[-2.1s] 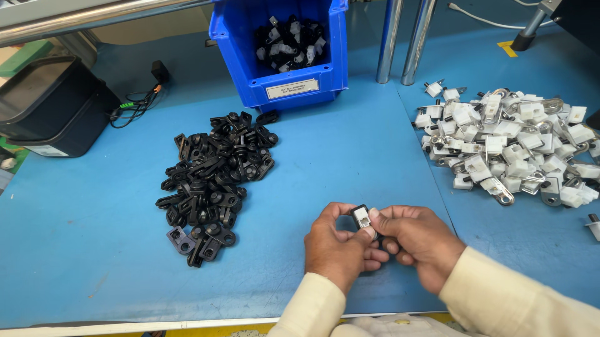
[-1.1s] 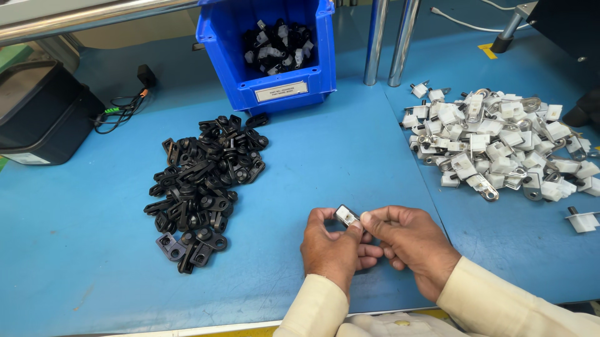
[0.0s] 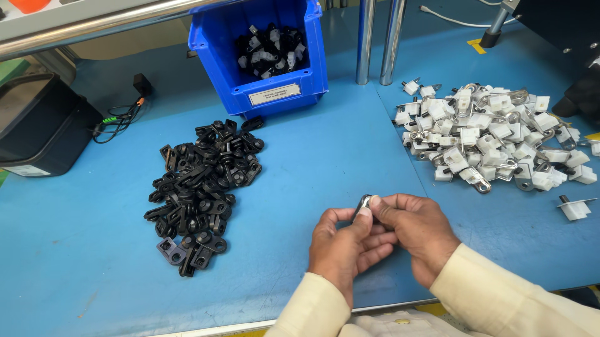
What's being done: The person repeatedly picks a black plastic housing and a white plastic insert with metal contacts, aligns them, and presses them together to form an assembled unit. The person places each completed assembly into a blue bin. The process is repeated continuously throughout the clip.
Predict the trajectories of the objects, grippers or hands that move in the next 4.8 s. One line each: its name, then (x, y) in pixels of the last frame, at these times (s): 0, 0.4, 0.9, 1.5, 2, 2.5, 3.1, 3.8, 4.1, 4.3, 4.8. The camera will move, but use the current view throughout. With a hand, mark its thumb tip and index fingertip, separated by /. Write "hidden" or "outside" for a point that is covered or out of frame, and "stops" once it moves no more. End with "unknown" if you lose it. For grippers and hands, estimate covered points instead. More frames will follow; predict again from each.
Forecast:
black housing with white insert assembly: (363, 208) (362, 210) (366, 212) (371, 218) (376, 217) (372, 210) (372, 207) (375, 209) (373, 211) (377, 210) (363, 208)
left hand: (364, 210)/(363, 215) (359, 211)/(359, 219) (367, 212)/(362, 221) (373, 220)/(363, 225) (376, 216)/(369, 226) (379, 210)/(372, 218) (378, 207)/(372, 215) (371, 207)/(370, 217) (371, 206)/(369, 217) (373, 209)/(369, 218) (360, 216)/(358, 206)
right hand: (374, 200)/(371, 212) (374, 202)/(370, 220) (382, 189)/(375, 218) (384, 188)/(377, 212) (381, 186)/(380, 214) (380, 195)/(384, 217) (384, 198)/(381, 213) (384, 212)/(375, 201) (392, 222)/(380, 206) (386, 217)/(374, 190) (375, 214)/(369, 201)

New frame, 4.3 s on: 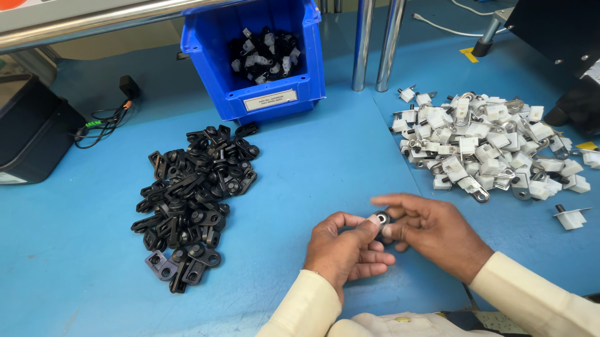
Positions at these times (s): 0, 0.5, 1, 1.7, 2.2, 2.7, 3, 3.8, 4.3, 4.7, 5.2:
black housing with white insert assembly: (378, 221) (364, 219) (279, 111) hidden hidden hidden hidden hidden hidden hidden hidden
black plastic housing: (246, 182) (246, 182) (246, 182) (254, 176) (262, 187) (319, 211) (322, 224) (369, 234) (366, 233) (362, 232) (355, 221)
white insert with metal contacts: hidden hidden hidden hidden (434, 134) (375, 205) (372, 206) (368, 215) (365, 222) (361, 224) (359, 214)
left hand: (375, 220)/(370, 229) (361, 228)/(359, 217) (296, 243)/(289, 229) (246, 182)/(251, 154) (255, 185)/(260, 172) (312, 206)/(307, 202) (314, 217)/(308, 217) (358, 229)/(346, 232) (348, 225)/(349, 234) (349, 221)/(346, 235) (374, 227)/(351, 239)
right hand: (387, 228)/(373, 200) (376, 225)/(369, 211) (318, 121)/(314, 94) (447, 171)/(451, 142) (425, 144)/(429, 127) (371, 213)/(368, 191) (368, 214)/(369, 190) (367, 223)/(367, 206) (366, 231)/(363, 211) (362, 232)/(356, 213) (365, 214)/(354, 204)

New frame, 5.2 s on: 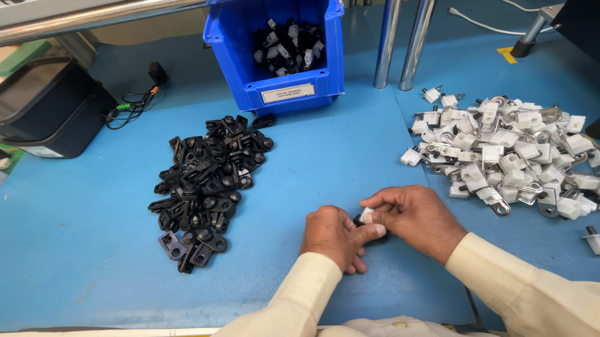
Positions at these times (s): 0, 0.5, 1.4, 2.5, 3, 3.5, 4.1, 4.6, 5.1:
black plastic housing: (362, 222) (368, 237) (372, 237) (368, 237) (366, 240) (353, 235) (349, 236) (346, 233) (347, 231)
white insert with metal contacts: (367, 215) (367, 215) (370, 229) (360, 233) (359, 237) (351, 233) (346, 235) stops
left hand: (380, 231)/(355, 240) (358, 221)/(358, 235) (374, 234)/(370, 246) (367, 242)/(359, 227) (365, 245)/(358, 228) (358, 241)/(350, 226) (354, 242)/(342, 227) stops
right hand: (373, 216)/(363, 205) (368, 220)/(366, 205) (361, 218)/(371, 224) (364, 220)/(371, 237) (364, 220)/(364, 240) (362, 221)/(365, 247) (363, 225)/(364, 253) (363, 230)/(362, 252) (367, 232)/(362, 244)

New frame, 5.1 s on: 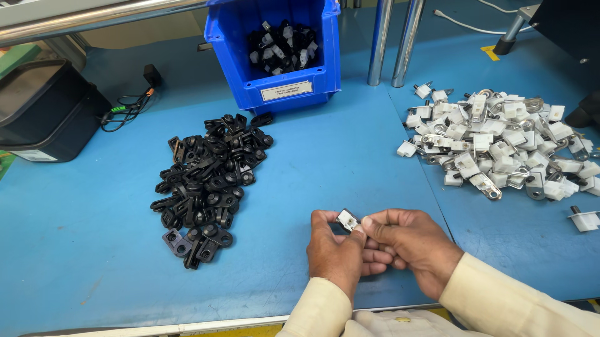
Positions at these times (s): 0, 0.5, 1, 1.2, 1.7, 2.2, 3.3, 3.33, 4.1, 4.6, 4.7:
black plastic housing: (350, 220) (354, 223) (362, 222) (361, 219) (359, 215) (361, 213) (357, 213) (356, 213) (338, 201) (315, 210) (310, 217)
white insert with metal contacts: (348, 221) (349, 224) (361, 223) (360, 221) (359, 215) (362, 214) (357, 213) (356, 213) (336, 199) (314, 206) (309, 213)
left hand: (358, 228)/(344, 217) (364, 227)/(346, 220) (361, 222)/(358, 220) (361, 220)/(360, 221) (358, 217)/(357, 224) (361, 215)/(359, 220) (357, 214)/(355, 220) (356, 213)/(354, 219) (334, 213)/(330, 196) (308, 218)/(304, 210) (304, 226)/(300, 215)
right hand: (369, 220)/(365, 232) (365, 219)/(367, 234) (377, 199)/(371, 219) (377, 204)/(374, 220) (384, 189)/(377, 210) (375, 200)/(371, 217) (372, 197)/(365, 211) (372, 198)/(364, 210) (355, 203)/(352, 194) (330, 208)/(331, 202) (324, 214)/(327, 210)

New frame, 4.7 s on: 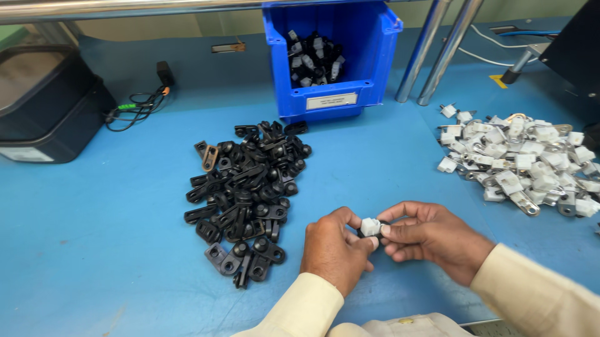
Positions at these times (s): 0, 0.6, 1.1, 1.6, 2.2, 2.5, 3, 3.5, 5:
black plastic housing: hidden hidden (339, 165) (367, 229) (362, 246) (367, 254) (370, 262) (410, 245) (407, 241)
white insert with metal contacts: (447, 165) (447, 165) (447, 165) (447, 165) (423, 192) (429, 198) (423, 202) (414, 225) (406, 232)
left hand: (373, 241)/(364, 229) (339, 265)/(338, 257) (317, 237)/(316, 228) (367, 230)/(366, 220) (360, 253)/(346, 243) (370, 252)/(351, 254) (368, 256)/(355, 251) (399, 234)/(387, 233) (391, 226)/(389, 238)
right hand: (385, 227)/(381, 224) (342, 147)/(339, 145) (346, 163)/(346, 154) (413, 194)/(413, 195) (427, 198)/(420, 181) (422, 200)/(428, 181) (421, 210)/(425, 192) (418, 233)/(415, 217) (409, 242)/(401, 222)

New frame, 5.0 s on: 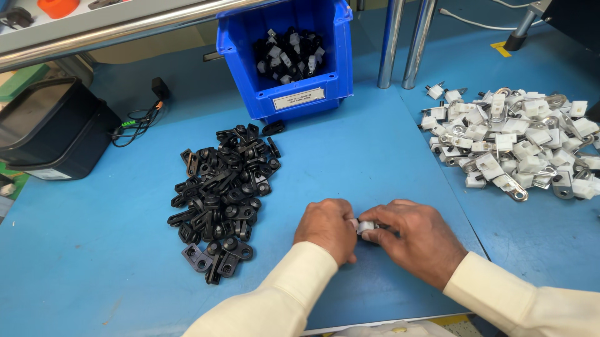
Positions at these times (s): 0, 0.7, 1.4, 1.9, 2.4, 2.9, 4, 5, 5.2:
black plastic housing: (367, 235) (364, 225) (365, 232) (366, 229) (358, 225) (365, 233) (353, 217) (353, 223) (358, 220)
white insert with metal contacts: (366, 227) (366, 216) (365, 218) (366, 220) (360, 221) (358, 226) (352, 219) (352, 224) (357, 222)
left hand: (353, 221)/(352, 232) (375, 226)/(360, 240) (367, 229)/(363, 243) (369, 231)/(361, 226) (360, 229)/(350, 229) (375, 236)/(364, 237) (362, 230)/(357, 230) (364, 231)/(359, 235) (368, 229)/(357, 232)
right hand: (367, 236)/(361, 217) (368, 215)/(362, 209) (360, 216)/(361, 216) (360, 213)/(368, 220) (360, 204)/(365, 217) (362, 216)/(378, 236) (364, 218)/(367, 233) (369, 217)/(365, 233) (371, 218)/(369, 231)

